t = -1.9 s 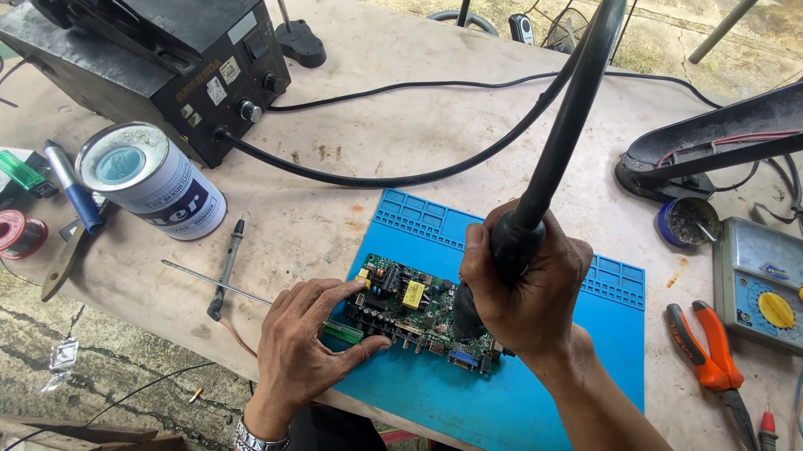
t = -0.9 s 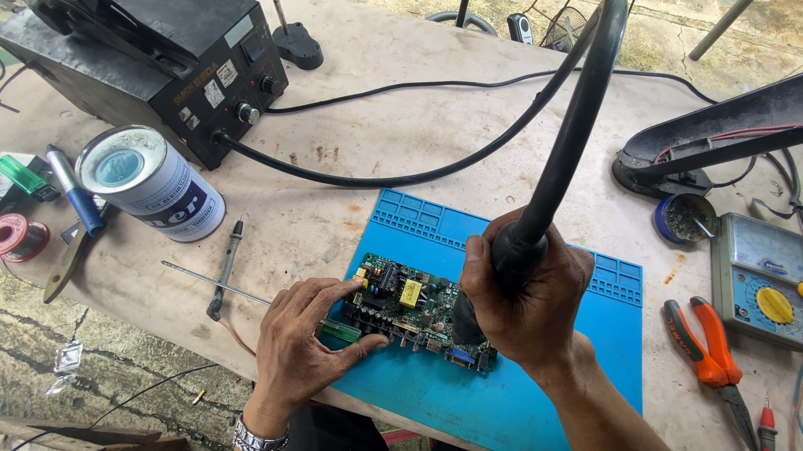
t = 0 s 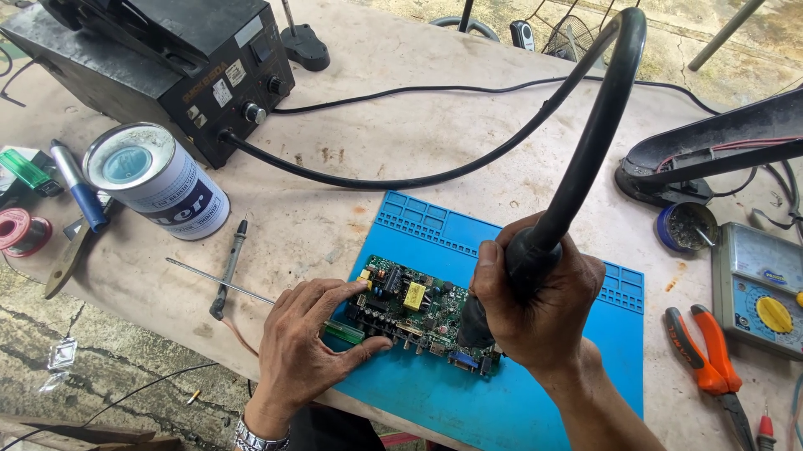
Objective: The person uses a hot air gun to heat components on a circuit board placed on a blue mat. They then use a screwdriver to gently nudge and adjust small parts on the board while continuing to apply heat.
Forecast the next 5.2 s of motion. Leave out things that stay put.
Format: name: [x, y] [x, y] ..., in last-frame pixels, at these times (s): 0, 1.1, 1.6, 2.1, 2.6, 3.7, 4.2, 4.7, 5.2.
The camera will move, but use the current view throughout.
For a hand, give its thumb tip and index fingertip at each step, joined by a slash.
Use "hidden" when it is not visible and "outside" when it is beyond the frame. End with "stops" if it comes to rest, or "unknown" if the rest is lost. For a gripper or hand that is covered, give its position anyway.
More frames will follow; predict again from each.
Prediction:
black hot air gun handpiece: [519, 272] [510, 259] [526, 249] [530, 248] [538, 259] [530, 270] [518, 268] [521, 261] [528, 259]
right hand: [486, 243]/[501, 263] [473, 232]/[487, 246] [489, 223]/[500, 239] [495, 222]/[504, 241] [503, 229]/[514, 251] [493, 244]/[504, 264] [483, 241]/[492, 260] [486, 234]/[495, 250] [495, 231]/[503, 251]

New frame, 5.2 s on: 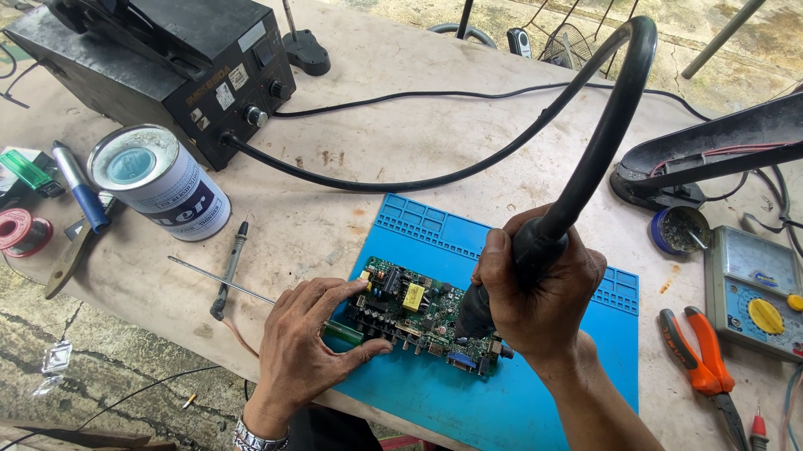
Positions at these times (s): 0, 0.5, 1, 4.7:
black hot air gun handpiece: [524, 258] [527, 259] [530, 265] [518, 277]
long green-handled screwdriver: [266, 298] [280, 282] [302, 267] outside
left hand: [388, 340]/[365, 281] [399, 360]/[390, 266] [403, 360]/[405, 263] outside
right hand: [492, 231]/[500, 251] [494, 232]/[501, 252] [494, 238]/[504, 254] [481, 247]/[491, 264]

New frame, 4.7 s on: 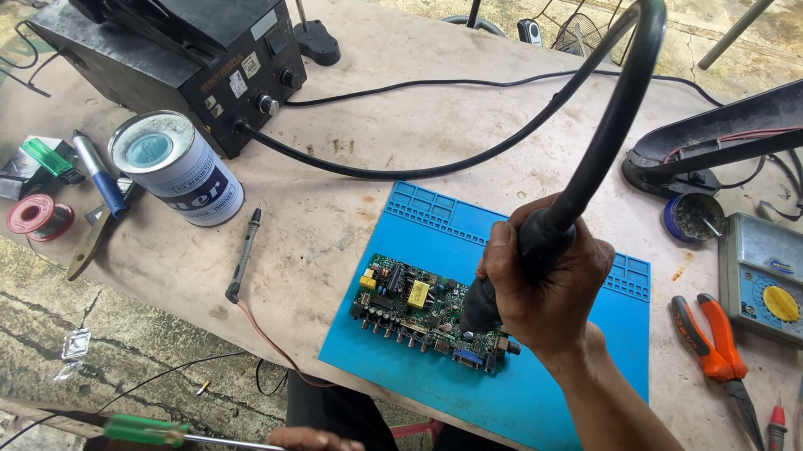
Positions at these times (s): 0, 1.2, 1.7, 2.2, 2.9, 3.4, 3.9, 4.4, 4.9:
black hot air gun handpiece: [532, 252] [548, 250] [548, 252] [551, 251] [540, 255] [539, 256] [531, 259] [536, 252] [548, 247]
long green-handled screwdriver: [226, 442] [313, 332] [323, 333] [324, 336] [280, 336] stops
left hand: outside/[319, 435] [386, 333]/[382, 328] [395, 335]/[391, 329] [397, 335]/[394, 330] [356, 320]/[350, 311] stops
right hand: [495, 222]/[505, 240] [512, 224]/[522, 240] [513, 224]/[522, 239] [516, 223]/[526, 240] [501, 232]/[511, 248] [499, 232]/[509, 248] [494, 235]/[500, 251] [500, 226]/[507, 241] [513, 220]/[523, 232]

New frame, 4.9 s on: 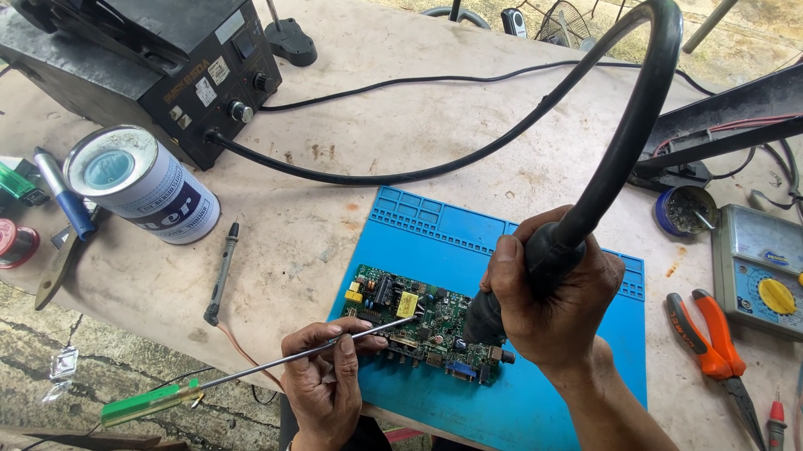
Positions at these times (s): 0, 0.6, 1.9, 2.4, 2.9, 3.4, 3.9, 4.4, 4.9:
black hot air gun handpiece: [540, 264] [534, 270] [536, 271] [525, 279] [527, 277] [533, 272] [542, 268] [531, 273] [526, 275]
right hand: [501, 237]/[512, 249] [494, 245]/[505, 262] [498, 242]/[508, 256] [484, 253]/[492, 268] [485, 248]/[494, 267] [494, 241]/[501, 258] [503, 240]/[512, 249] [489, 248]/[501, 264] [487, 250]/[496, 265]

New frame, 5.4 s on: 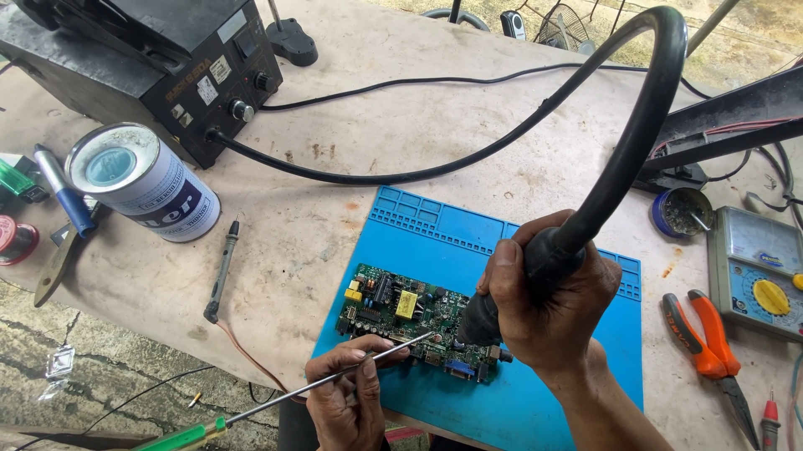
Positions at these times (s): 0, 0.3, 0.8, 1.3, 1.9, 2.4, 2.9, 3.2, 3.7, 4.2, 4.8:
long green-handled screwdriver: [286, 397] [285, 390] [289, 389] [291, 394] [279, 406] [254, 402] [264, 399] [264, 398] [267, 401] [304, 405] [315, 406]
left hand: [362, 362]/[359, 356] [361, 360]/[358, 355] [368, 365]/[363, 358] [370, 367]/[367, 361] [349, 371]/[345, 368] [317, 375]/[314, 370] [334, 371]/[332, 367] [335, 372]/[333, 366] [341, 372]/[338, 370] [376, 379]/[377, 372] [385, 378]/[386, 370]
right hand: [499, 240]/[509, 253] [500, 241]/[510, 254] [487, 248]/[500, 267] [488, 247]/[498, 260] [490, 252]/[501, 263] [491, 251]/[499, 267] [494, 249]/[501, 262] [503, 240]/[510, 256] [498, 241]/[509, 258] stops

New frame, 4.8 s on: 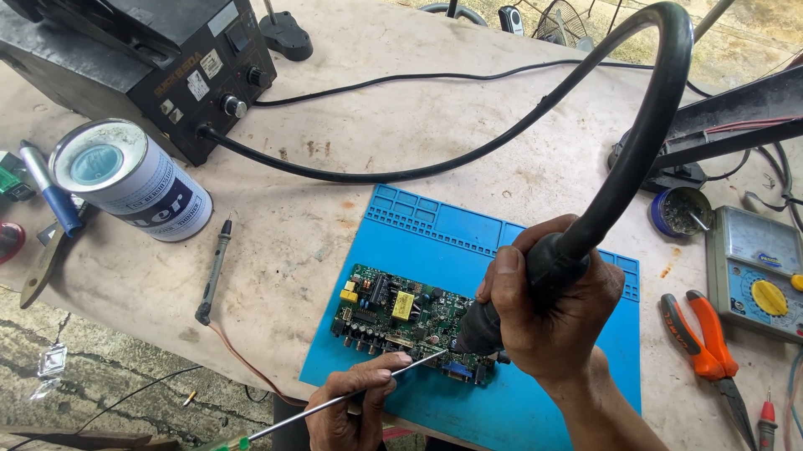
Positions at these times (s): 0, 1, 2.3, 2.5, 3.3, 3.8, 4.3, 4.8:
long green-handled screwdriver: [314, 410] [278, 404] stops
left hand: [384, 380]/[385, 373] [321, 368]/[317, 363] [319, 363]/[315, 359] stops
right hand: [502, 246]/[508, 264] [497, 251]/[505, 267] [493, 253]/[501, 269] [496, 252]/[503, 268] [508, 243]/[518, 256] [507, 242]/[515, 258] [489, 256]/[494, 269] [513, 234]/[519, 247]

